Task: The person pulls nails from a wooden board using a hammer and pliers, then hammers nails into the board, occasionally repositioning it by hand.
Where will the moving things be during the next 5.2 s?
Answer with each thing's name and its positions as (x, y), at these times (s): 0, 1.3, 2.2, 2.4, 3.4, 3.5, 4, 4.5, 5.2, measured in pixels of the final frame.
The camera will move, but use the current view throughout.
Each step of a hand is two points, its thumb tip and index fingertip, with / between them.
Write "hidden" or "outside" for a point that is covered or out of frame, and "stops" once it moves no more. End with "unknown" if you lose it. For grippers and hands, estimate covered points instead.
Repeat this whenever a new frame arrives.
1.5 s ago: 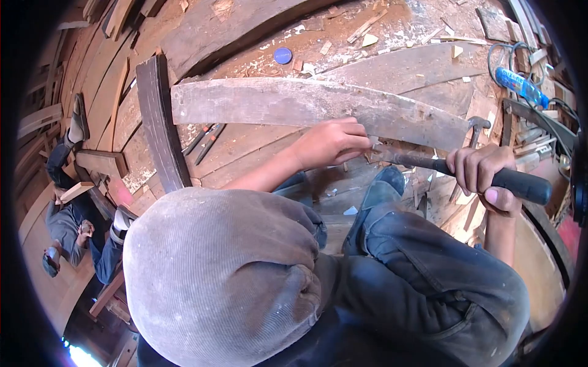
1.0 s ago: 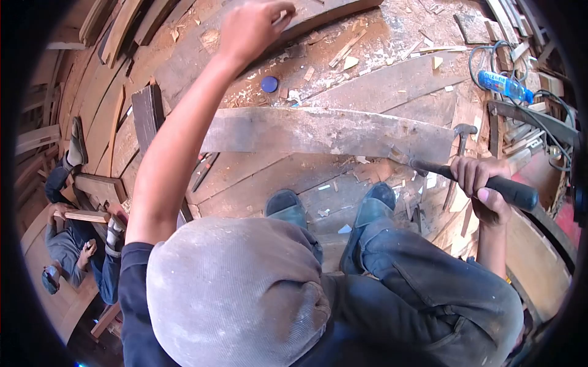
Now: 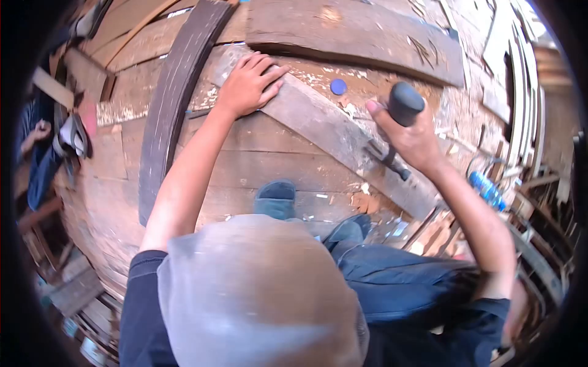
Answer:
claw hammer with black grip: (397, 138) (480, 185) (384, 114) (379, 93) (385, 94) (384, 88) (401, 119) (428, 186) (458, 210)
pale curved wooden board: (326, 128) (345, 140) (326, 127) (325, 126) (324, 128) (323, 126) (324, 128) (324, 123) (344, 135)
left hand: (278, 84)/(288, 67) (329, 115)/(339, 100) (292, 85)/(293, 74) (292, 86)/(293, 73) (301, 84)/(294, 71) (309, 87)/(300, 72) (313, 99)/(304, 76) (313, 90)/(307, 73) (373, 125)/(376, 126)
right hand: (367, 107)/(376, 115) (510, 173)/(505, 193) (390, 48)/(395, 70) (377, 30)/(382, 50) (401, 29)/(401, 50) (401, 24)/(401, 40) (419, 73)/(417, 93) (448, 199)/(433, 208) (493, 239)/(479, 244)

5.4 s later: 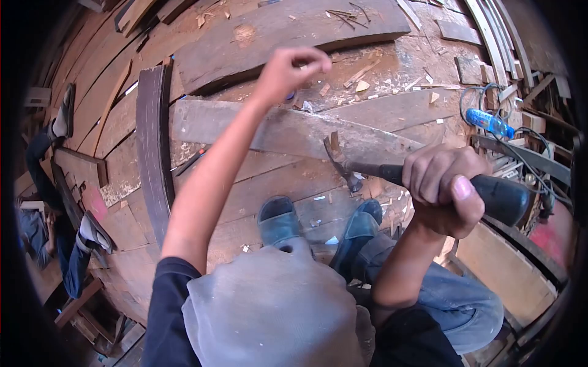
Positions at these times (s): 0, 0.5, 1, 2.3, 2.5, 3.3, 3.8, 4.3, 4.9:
claw hammer with black grip: (413, 177) (432, 189) (402, 153) (451, 171) (444, 169) (319, 96) (499, 192) (468, 184) (459, 177)
pale curved wooden board: (301, 133) (301, 133) (305, 135) (322, 138) (322, 138) (302, 134) (325, 140) (336, 142) (316, 137)
left hand: (328, 67)/(326, 66) (319, 95)/(320, 84) (298, 138)/(308, 127) (338, 198)/(356, 175) (325, 181)/(344, 162) (236, 104)/(232, 94) (245, 120)/(242, 95) (250, 148)/(275, 122) (207, 146)/(208, 96)
right hand: (454, 184)/(448, 200) (459, 182)/(454, 201) (428, 125)/(429, 153) (482, 149)/(476, 172) (458, 139)/(449, 151) (273, 72)/(289, 79) (521, 167)/(515, 179) (506, 161)/(500, 172) (484, 149)/(479, 166)

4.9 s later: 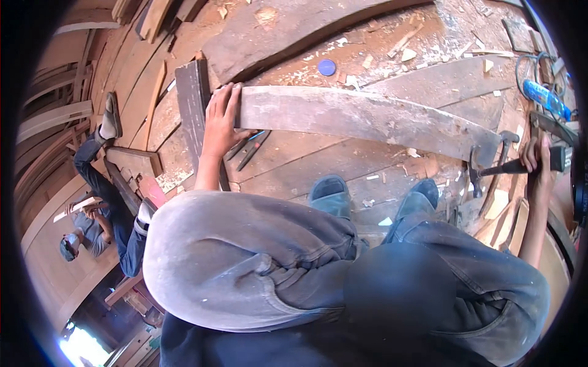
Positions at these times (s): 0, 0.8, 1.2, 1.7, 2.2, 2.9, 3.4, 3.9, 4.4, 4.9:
claw hammer with black grip: (516, 166) (514, 172) (515, 174) (514, 169) (514, 153) (490, 217) (475, 209) (467, 228) (558, 193) (562, 175)
pale curved wooden board: (363, 114) (370, 126) (370, 128) (368, 127) (369, 127) (383, 146) (392, 155) (393, 169) (400, 163) (406, 128)
left hand: (251, 131)/(241, 85) (278, 142)/(279, 100) (327, 141)/(331, 113) (326, 120)/(330, 110) (266, 114)/(254, 96) (268, 156)/(255, 136) (270, 157)/(254, 145) (263, 176)/(255, 156) (260, 165)/(259, 136) (287, 120)/(295, 85)
right hand: (543, 134)/(537, 155) (525, 154)/(524, 174) (528, 155)/(526, 175) (524, 148)/(524, 163) (494, 144)/(497, 162) (485, 192)/(486, 204) (464, 202)/(469, 202) (460, 219)/(463, 218) (571, 170)/(560, 187) (569, 151)/(563, 171)

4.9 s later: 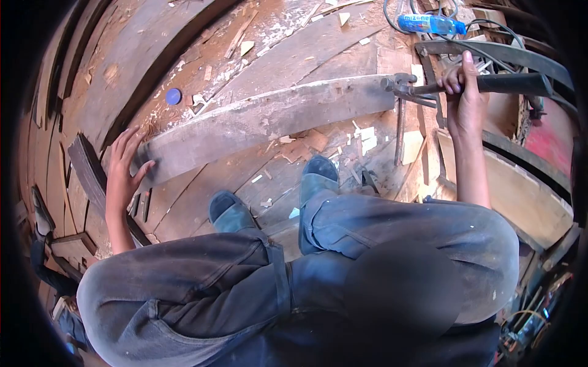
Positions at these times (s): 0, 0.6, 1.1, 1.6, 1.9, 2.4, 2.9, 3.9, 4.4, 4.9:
claw hammer with black grip: (464, 85) (463, 105) (449, 104) (403, 99) (383, 104) (427, 155) (403, 111) (426, 124) (368, 103) (423, 117)
pale curved wooden board: (262, 119) (264, 120) (263, 137) (259, 146) (258, 145) (260, 142) (264, 143) (256, 145) (256, 146) (252, 145)
long rusty nail: (343, 136) (343, 136) (343, 136) (343, 136) (343, 136) (343, 136) (343, 136) (343, 136) (343, 136) (357, 144)
left hand: (148, 165)/(141, 131) (172, 166)/(161, 125) (174, 179)/(174, 143) (188, 183)/(185, 138) (185, 182)/(183, 133) (180, 176)/(183, 122) stops
right hand: (464, 54)/(464, 80) (466, 76)/(463, 95) (436, 90)/(436, 106) (439, 85)/(428, 98) (390, 99)/(381, 105) (456, 160)/(442, 164) (458, 103)/(432, 122) (480, 114)/(452, 126) (434, 76)/(397, 86) (470, 94)/(450, 112)

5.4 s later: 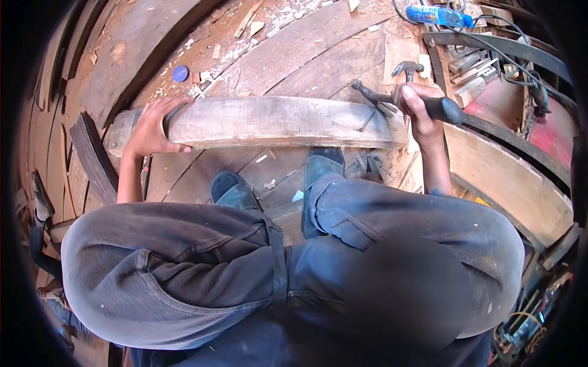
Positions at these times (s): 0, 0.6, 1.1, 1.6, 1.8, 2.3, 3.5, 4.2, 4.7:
claw hammer with black grip: (412, 103) (380, 91) (335, 66) (335, 66) (335, 66) (335, 66) (335, 66) (438, 28) (436, 57)
pale curved wooden board: (262, 122) (261, 123) (259, 123) (258, 116) (258, 118) (260, 121) (250, 128) (266, 104) (252, 88)
long rusty nail: (368, 120) (370, 122) (365, 126) (369, 112) (366, 114) (375, 89) hidden hidden hidden
left hand: (185, 153)/(190, 99) (184, 152)/(189, 100) (183, 152)/(188, 100) (185, 150)/(188, 97) (186, 151)/(188, 99) (186, 150)/(187, 101) (184, 153)/(183, 106) (190, 132)/(194, 104) (154, 125)/(136, 97)
right hand: (404, 86)/(410, 113) (360, 80)/(365, 74) (375, 129)/(372, 122) (376, 115)/(375, 111) (373, 115)/(372, 110) (379, 90)/(378, 86) (311, 28)/(314, 18) (445, 12)/(454, 10) (438, 28)/(447, 31)

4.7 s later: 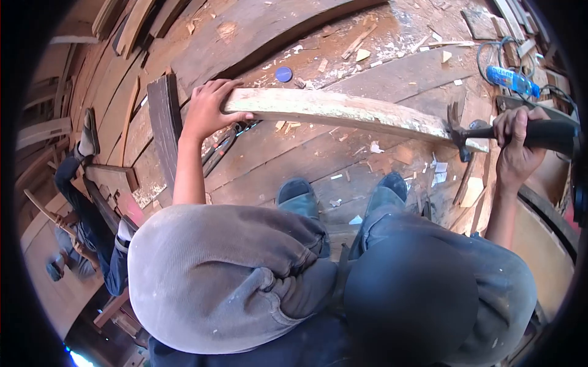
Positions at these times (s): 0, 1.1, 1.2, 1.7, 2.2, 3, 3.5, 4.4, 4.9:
claw hammer with black grip: (510, 131) (509, 156) (516, 156) (413, 148) (361, 147) (351, 98) (299, 30) (365, 36) (509, 125)
pale curved wooden board: (345, 109) (340, 138) (354, 89) stops
left hand: (253, 114)/(240, 81) (218, 155)/(211, 144) (216, 185)/(209, 176) (176, 211)/(166, 208) (181, 208)/(174, 205) (183, 208)/(175, 204) (183, 208)/(172, 204) (184, 210)/(176, 207) (184, 209)/(176, 207)
right hand: (519, 113)/(524, 116) (529, 130)/(520, 140) (557, 143)/(541, 166) (353, 160)/(344, 135) (367, 151)/(368, 119) (339, 118)/(341, 71) (239, 35)/(249, 35) outside unknown

